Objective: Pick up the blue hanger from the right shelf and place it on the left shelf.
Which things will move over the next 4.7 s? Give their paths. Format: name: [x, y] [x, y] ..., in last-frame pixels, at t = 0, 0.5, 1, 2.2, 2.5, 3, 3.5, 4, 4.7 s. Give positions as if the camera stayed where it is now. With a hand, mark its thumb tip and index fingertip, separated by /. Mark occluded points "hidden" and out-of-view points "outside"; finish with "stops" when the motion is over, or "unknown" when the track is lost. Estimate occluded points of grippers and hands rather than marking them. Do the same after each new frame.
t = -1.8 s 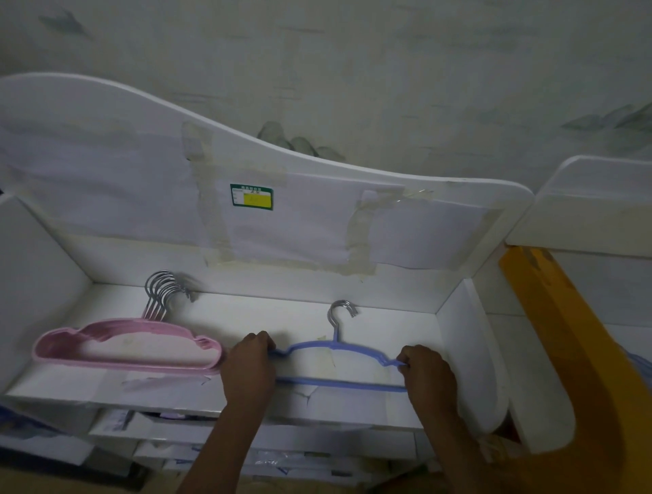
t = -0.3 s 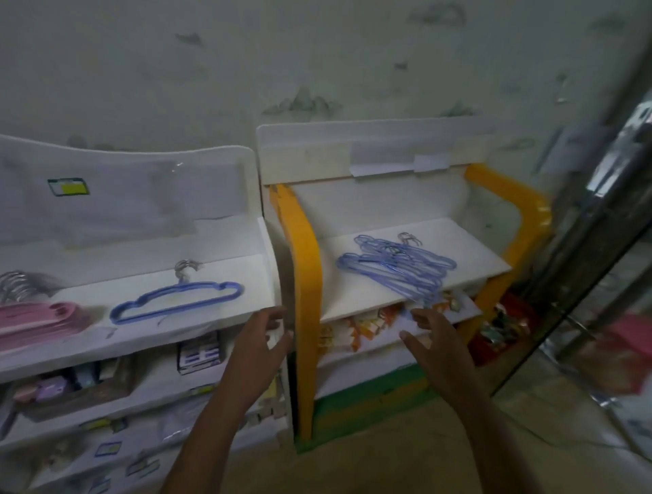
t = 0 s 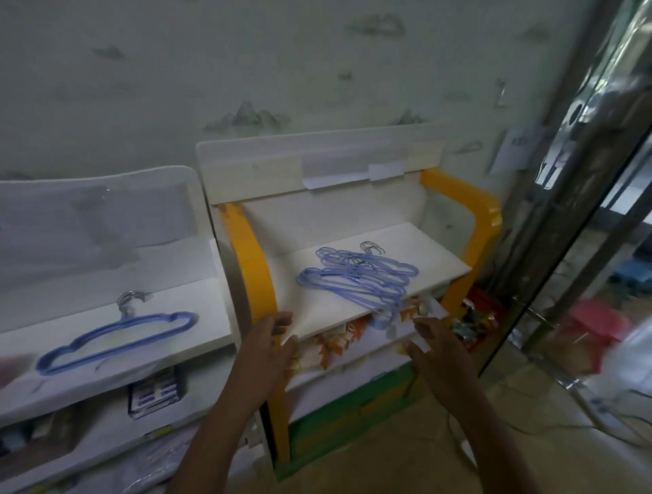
blue hanger: hidden hidden hidden [373, 266] [381, 259] [358, 242] [350, 238] [355, 231] [360, 286]
blue hanger: hidden hidden hidden hidden hidden [372, 262] [369, 266] [380, 249] [384, 290]
left hand: [292, 336]/[292, 314] [329, 271]/[329, 260] [328, 265]/[326, 257] [328, 259]/[330, 258] [342, 258]/[343, 256] [315, 249]/[320, 245] [308, 248]/[311, 243] [310, 248]/[316, 240] [314, 322]/[314, 313]
right hand: [404, 340]/[412, 320] [414, 283]/[419, 272] [405, 270]/[409, 263] [412, 249]/[411, 241] [416, 251]/[416, 243] [413, 260]/[413, 256] [416, 269]/[412, 268] [425, 251]/[423, 249] [440, 275]/[435, 274]

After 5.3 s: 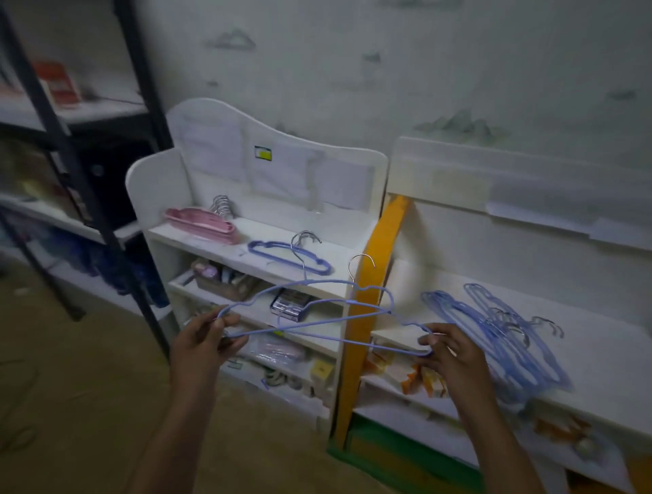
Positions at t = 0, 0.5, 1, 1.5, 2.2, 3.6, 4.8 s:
blue hanger: [307, 304] [210, 270] [210, 249] [241, 226] [262, 219] [289, 250] [291, 252]
blue hanger: [352, 323] [265, 289] [261, 261] [280, 239] [289, 249] stops
left hand: [219, 321]/[229, 313] [123, 282]/[135, 275] [137, 259]/[148, 252] [179, 229]/[186, 224] [215, 215]/[222, 213] [247, 240]/[253, 237] [254, 238]/[262, 235]
right hand: [431, 338]/[424, 334] [323, 301]/[318, 296] [311, 267]/[307, 261] [320, 245]/[318, 241] [326, 256]/[324, 252] [326, 261]/[329, 261] [326, 261]/[328, 264]

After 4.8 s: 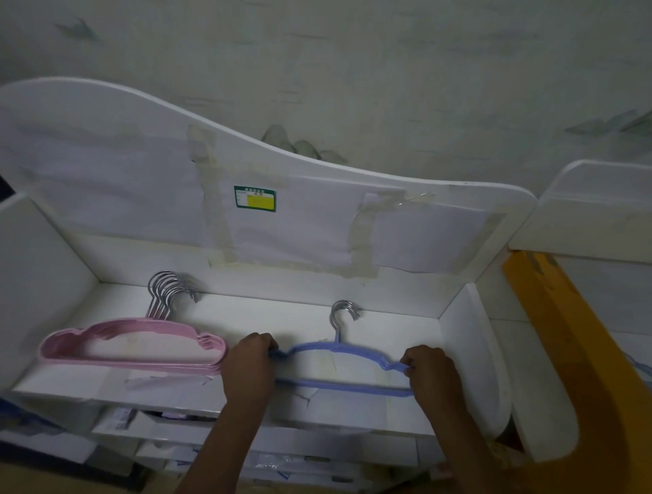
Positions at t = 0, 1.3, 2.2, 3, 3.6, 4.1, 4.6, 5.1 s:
left hand: [264, 356]/[275, 343] [275, 354]/[275, 338] outside outside outside [650, 380]/[645, 364] [619, 354]/[611, 342] [615, 358]/[628, 362]
right hand: [403, 367]/[406, 371] [395, 376]/[398, 363] outside outside outside outside outside outside

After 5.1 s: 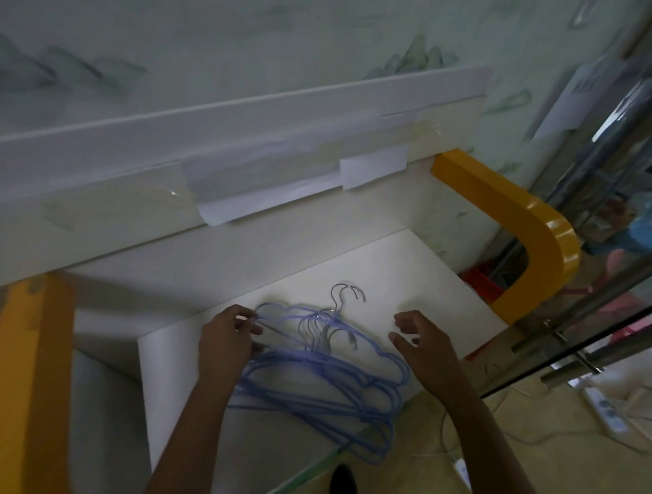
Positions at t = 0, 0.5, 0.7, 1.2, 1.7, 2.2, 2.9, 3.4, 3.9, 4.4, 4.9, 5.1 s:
blue hanger: [324, 337] [304, 331] [299, 322] [290, 325] [304, 368] outside hidden hidden hidden outside outside outside
blue hanger: [330, 344] [329, 344] [330, 341] [344, 334] [355, 383] outside outside hidden outside outside outside outside
left hand: [248, 320]/[255, 320] [213, 338]/[221, 335] [204, 336]/[213, 332] [186, 349]/[195, 347] [172, 406]/[185, 392] outside unknown
right hand: [391, 334]/[396, 319] [401, 368]/[402, 364] [400, 371]/[402, 365] [423, 366]/[416, 359] [467, 412]/[456, 403] outside outside unknown

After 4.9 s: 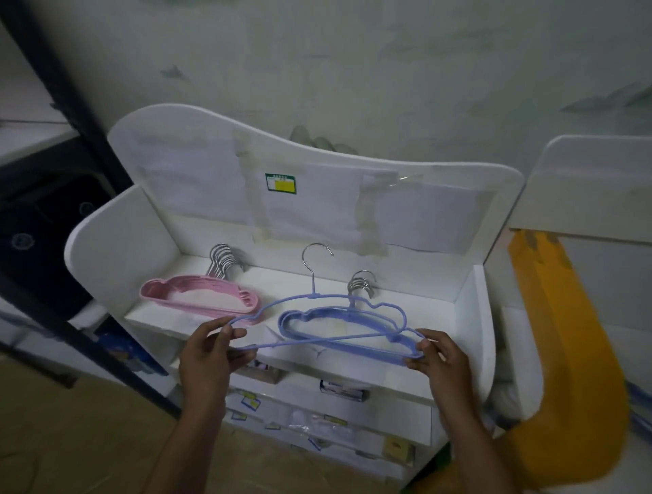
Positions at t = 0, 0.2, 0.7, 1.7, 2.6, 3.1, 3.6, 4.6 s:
blue hanger: [317, 318] [323, 316] [334, 318] [346, 326] stops
blue hanger: [349, 332] [349, 336] [347, 333] [343, 330] [346, 331] [345, 331] [336, 327] hidden
left hand: [227, 327]/[235, 322] [237, 324]/[245, 320] [256, 311]/[263, 308] [282, 318]/[287, 306] [286, 316]/[299, 303] [289, 317]/[301, 306] [294, 306]/[296, 286] outside
right hand: [425, 346]/[417, 335] [423, 345]/[418, 336] [429, 341]/[420, 340] [409, 343]/[412, 333] [403, 343]/[403, 336] [407, 343]/[401, 348] [406, 338]/[416, 322] outside

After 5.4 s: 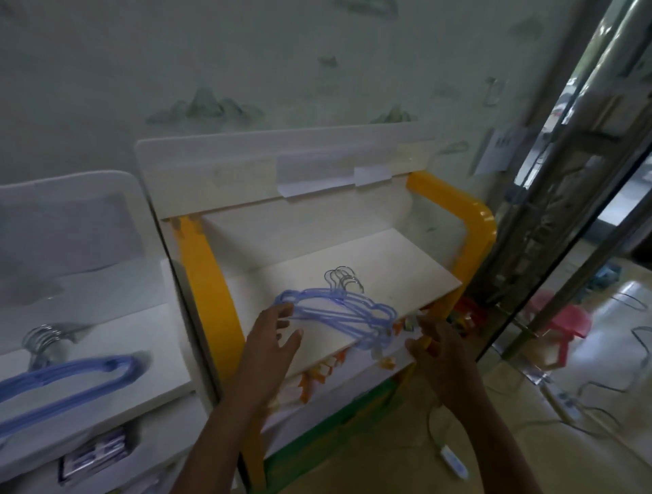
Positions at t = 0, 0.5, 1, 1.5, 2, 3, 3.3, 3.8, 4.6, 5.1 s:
blue hanger: hidden hidden [336, 306] [338, 304] [328, 280] [326, 271] [331, 272] [357, 285] [270, 421] outside
blue hanger: hidden hidden hidden hidden [339, 310] [341, 302] [347, 301] [379, 320] [304, 424] outside
left hand: [297, 330]/[293, 305] [296, 313]/[294, 296] [286, 307]/[290, 302] [283, 294]/[283, 295] [266, 291]/[272, 288] [264, 287]/[266, 284] [265, 288]/[267, 286] [278, 308]/[286, 305] outside outside
right hand: [408, 343]/[417, 320] [392, 325]/[399, 310] [388, 308]/[392, 294] [392, 296]/[393, 284] [390, 300]/[391, 290] [401, 305]/[396, 302] [412, 309]/[407, 305] [448, 317]/[443, 314] [391, 374]/[385, 372] [220, 430]/[212, 429]

